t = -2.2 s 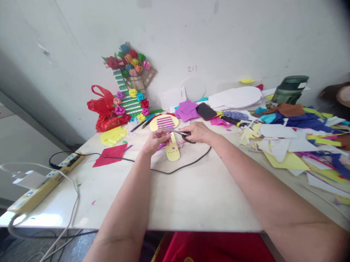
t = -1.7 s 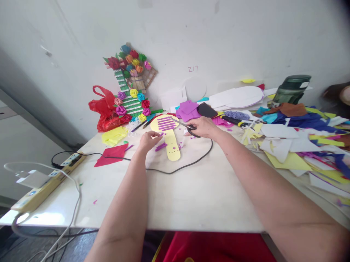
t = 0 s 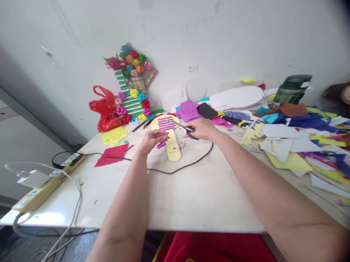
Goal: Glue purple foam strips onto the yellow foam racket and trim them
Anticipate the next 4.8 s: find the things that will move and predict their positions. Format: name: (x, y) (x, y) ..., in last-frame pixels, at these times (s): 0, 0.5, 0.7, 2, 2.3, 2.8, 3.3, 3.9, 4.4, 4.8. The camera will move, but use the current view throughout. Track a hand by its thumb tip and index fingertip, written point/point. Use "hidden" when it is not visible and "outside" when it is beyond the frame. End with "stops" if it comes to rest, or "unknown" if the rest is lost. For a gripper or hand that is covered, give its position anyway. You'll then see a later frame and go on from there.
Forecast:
black-handled scissors: (185, 128) (184, 130) (184, 130) (182, 136) (182, 136) (182, 135) (184, 131) (182, 133) stops
right hand: (184, 136)/(186, 130) (183, 138)/(186, 132) (182, 138)/(186, 134) (179, 145)/(182, 138) (178, 145)/(181, 139) (179, 144)/(182, 139) (182, 139)/(184, 135) (180, 142)/(181, 134) (180, 145)/(179, 134) (180, 145)/(179, 133)

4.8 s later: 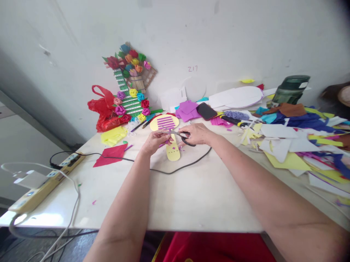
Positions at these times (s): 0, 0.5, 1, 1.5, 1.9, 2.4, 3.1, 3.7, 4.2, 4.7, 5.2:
black-handled scissors: (182, 135) (181, 135) (181, 135) (181, 135) (181, 135) (181, 134) (183, 132) (180, 132) (180, 128) (181, 127) (185, 128)
left hand: (170, 137)/(171, 136) (171, 138)/(172, 137) (170, 137)/(171, 137) (170, 137)/(171, 136) (170, 136)/(170, 137) (169, 136)/(170, 136) (170, 137)/(168, 136) (175, 140)/(173, 138) (175, 137)/(172, 133) (176, 132)/(173, 133) (176, 133)/(172, 127)
right hand: (179, 145)/(178, 133) (179, 146)/(179, 136) (178, 145)/(179, 136) (178, 146)/(180, 138) (179, 145)/(180, 138) (180, 143)/(182, 139) (181, 138)/(182, 133) (178, 137)/(172, 131) (177, 136)/(172, 128) (177, 134)/(175, 129) (181, 134)/(179, 129)

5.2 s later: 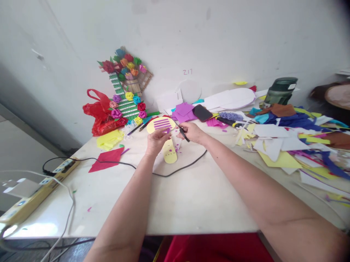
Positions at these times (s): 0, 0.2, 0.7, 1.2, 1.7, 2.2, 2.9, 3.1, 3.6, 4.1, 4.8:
black-handled scissors: (181, 130) (181, 131) (183, 133) (182, 135) (181, 137) (180, 137) (180, 137) (179, 134) (180, 131) (179, 136) (179, 136)
left hand: (172, 135)/(168, 130) (171, 134)/(168, 130) (167, 133)/(165, 130) (168, 133)/(166, 131) (169, 134)/(168, 136) (170, 135)/(169, 137) (169, 134)/(167, 137) (168, 135)/(167, 134) (168, 136)/(166, 134) (168, 138)/(167, 137) (168, 139)/(168, 139)
right hand: (177, 137)/(176, 131) (177, 137)/(176, 131) (178, 141)/(177, 136) (179, 145)/(178, 139) (178, 145)/(178, 140) (177, 146)/(179, 140) (176, 145)/(180, 142) (176, 142)/(180, 140) (177, 140)/(178, 135) (176, 146)/(176, 137) (178, 147)/(177, 137)

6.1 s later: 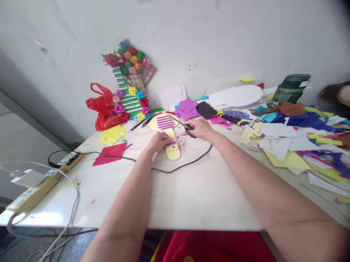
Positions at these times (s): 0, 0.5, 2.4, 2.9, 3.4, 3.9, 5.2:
black-handled scissors: (184, 126) (184, 126) (183, 127) (184, 128) (183, 128) (183, 130) (183, 133)
purple foam strip: (129, 146) (129, 146) hidden (152, 128) (161, 128) (163, 128) (169, 131)
right hand: (181, 134)/(185, 128) (181, 134)/(184, 128) (182, 135)/(184, 129) (182, 135)/(184, 130) (182, 136)/(184, 131) (181, 138)/(184, 135) (179, 141)/(181, 136)

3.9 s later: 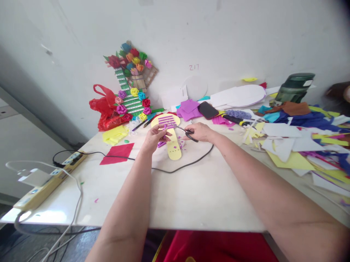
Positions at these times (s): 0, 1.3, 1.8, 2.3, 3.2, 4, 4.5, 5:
left hand: (168, 131)/(166, 127) (173, 133)/(172, 134) (173, 134)/(172, 134) (173, 134)/(172, 137) (172, 134)/(170, 133) (172, 135)/(172, 134) (173, 135)/(173, 136) (173, 135)/(172, 138)

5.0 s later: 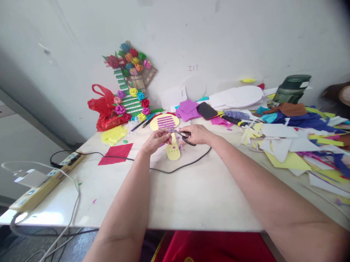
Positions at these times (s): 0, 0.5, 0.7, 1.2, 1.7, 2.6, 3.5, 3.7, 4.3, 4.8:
right hand: (179, 144)/(179, 135) (179, 144)/(179, 136) (179, 144)/(179, 136) (180, 144)/(182, 138) (180, 140)/(181, 134) (181, 142)/(178, 133) (182, 140)/(179, 130) (182, 140)/(178, 130) (183, 138)/(179, 131) (183, 135)/(182, 129)

